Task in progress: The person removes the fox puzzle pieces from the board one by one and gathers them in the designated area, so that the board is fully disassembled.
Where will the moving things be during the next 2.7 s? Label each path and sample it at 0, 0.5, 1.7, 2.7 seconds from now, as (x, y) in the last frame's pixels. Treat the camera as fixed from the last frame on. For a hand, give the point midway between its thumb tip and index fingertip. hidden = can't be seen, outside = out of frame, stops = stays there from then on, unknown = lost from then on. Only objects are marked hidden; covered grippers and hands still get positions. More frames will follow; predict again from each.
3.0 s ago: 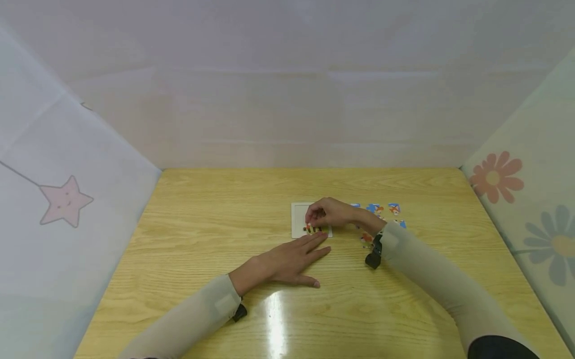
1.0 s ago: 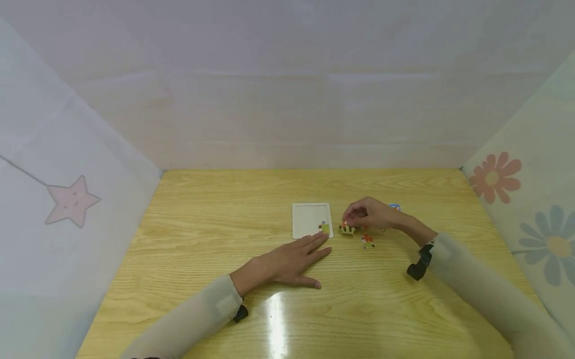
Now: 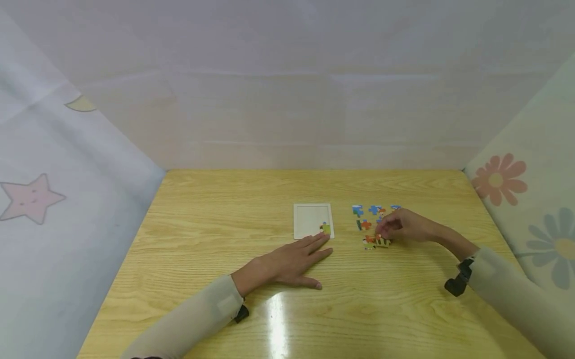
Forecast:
right hand: (373, 235) (378, 237) (377, 235) (332, 219)

